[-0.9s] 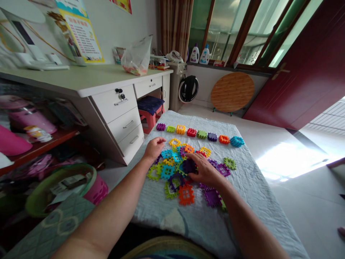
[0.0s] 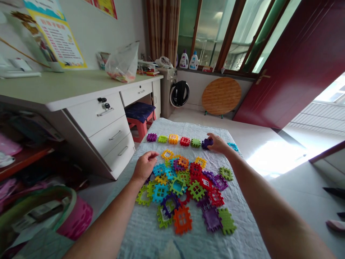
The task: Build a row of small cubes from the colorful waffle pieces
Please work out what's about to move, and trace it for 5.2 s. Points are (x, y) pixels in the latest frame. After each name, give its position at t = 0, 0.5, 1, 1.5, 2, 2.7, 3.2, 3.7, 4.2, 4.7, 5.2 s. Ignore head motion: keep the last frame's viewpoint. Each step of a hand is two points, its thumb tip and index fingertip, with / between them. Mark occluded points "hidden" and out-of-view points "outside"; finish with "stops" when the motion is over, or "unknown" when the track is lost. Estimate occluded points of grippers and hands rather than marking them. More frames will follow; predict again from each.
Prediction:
green waffle piece: (226, 173) (226, 173) (226, 173) (226, 173) (226, 173) (225, 170) (225, 164) (217, 165) (216, 165) (218, 169) (218, 169)
right hand: (209, 146)/(207, 135) (208, 148)/(204, 136) (208, 146)/(205, 134) (206, 148)/(203, 136) (212, 146)/(214, 131) (227, 176)/(221, 163) (222, 168)/(224, 157) (215, 168)/(216, 160) (213, 165)/(212, 161) (203, 187)/(198, 180) (204, 194)/(201, 183)

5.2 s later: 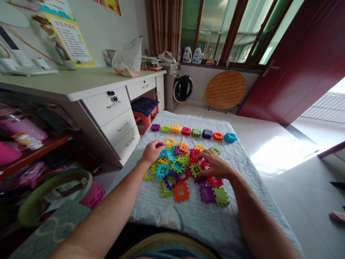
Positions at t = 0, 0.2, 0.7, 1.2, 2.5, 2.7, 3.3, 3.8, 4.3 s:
green waffle piece: (215, 150) (215, 150) (215, 150) (216, 151) (198, 130) stops
green lattice waffle piece: (196, 170) (197, 170) (224, 142) (217, 149) (199, 129) stops
right hand: (200, 172)/(198, 164) (198, 179)/(193, 166) (220, 143)/(221, 140) (212, 150)/(218, 148) (198, 134)/(199, 127) (197, 133)/(197, 127) (196, 135)/(196, 128) (203, 139)/(202, 131) (201, 158)/(197, 149)

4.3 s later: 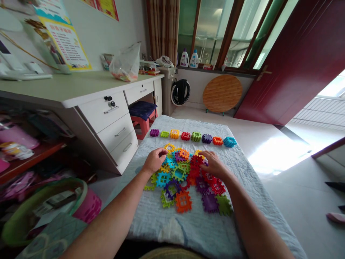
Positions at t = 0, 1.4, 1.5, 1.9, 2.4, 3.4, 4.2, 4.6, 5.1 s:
red waffle piece: (197, 161) (197, 162) (197, 162) (206, 156) (202, 160) (202, 157) (211, 154) stops
right hand: (202, 165)/(197, 155) (198, 164)/(195, 156) (199, 163)/(195, 157) (208, 157)/(204, 155) (201, 162)/(201, 154) (201, 161)/(203, 154) (210, 158)/(213, 152) stops

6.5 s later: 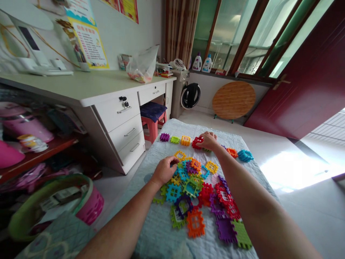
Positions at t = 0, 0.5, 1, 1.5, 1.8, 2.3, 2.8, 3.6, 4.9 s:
right hand: (196, 144)/(199, 138) (195, 147)/(199, 140) (195, 147)/(199, 139) (196, 148)/(198, 140) (196, 145)/(199, 136) (217, 163)/(216, 157) (216, 170)/(215, 168) (208, 171)/(204, 163) (205, 169)/(200, 168)

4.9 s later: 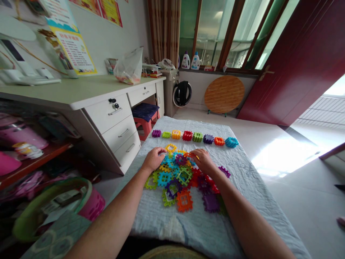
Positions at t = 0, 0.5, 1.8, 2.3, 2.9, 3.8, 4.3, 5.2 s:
orange waffle piece: (187, 154) (198, 151) (210, 156) stops
red waffle piece: (196, 175) (196, 175) (196, 172) (202, 157) (212, 156) (219, 159) (220, 161) hidden
red piece with white window: (211, 177) (211, 177) (211, 177) (211, 177) (211, 177) (211, 177) (212, 177) (214, 162)
right hand: (192, 156)/(189, 156) (204, 151)/(198, 151) (197, 176)/(193, 168) (204, 157)/(201, 153) (218, 156)/(214, 153) (219, 160)/(218, 158) (211, 186)/(209, 175) (213, 160)/(211, 159)

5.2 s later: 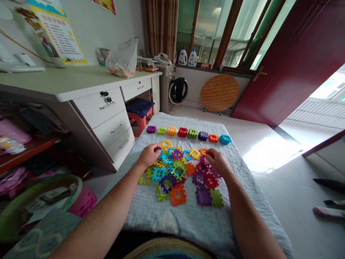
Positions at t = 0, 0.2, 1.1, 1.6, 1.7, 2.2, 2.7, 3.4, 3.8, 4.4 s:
red waffle piece: hidden hidden hidden (215, 158) (215, 157) (215, 158) (207, 140) (183, 129) stops
red piece with white window: (208, 158) (208, 159) (209, 157) (216, 155) (216, 155) (215, 156) (208, 139) (184, 128) stops
right hand: (207, 156)/(205, 155) (205, 157)/(206, 153) (205, 157)/(211, 152) (211, 158)/(216, 154) (211, 159)/(216, 155) (211, 160)/(216, 156) (205, 144)/(206, 137) (183, 132)/(184, 126) (182, 133)/(183, 127) (181, 134)/(183, 128)

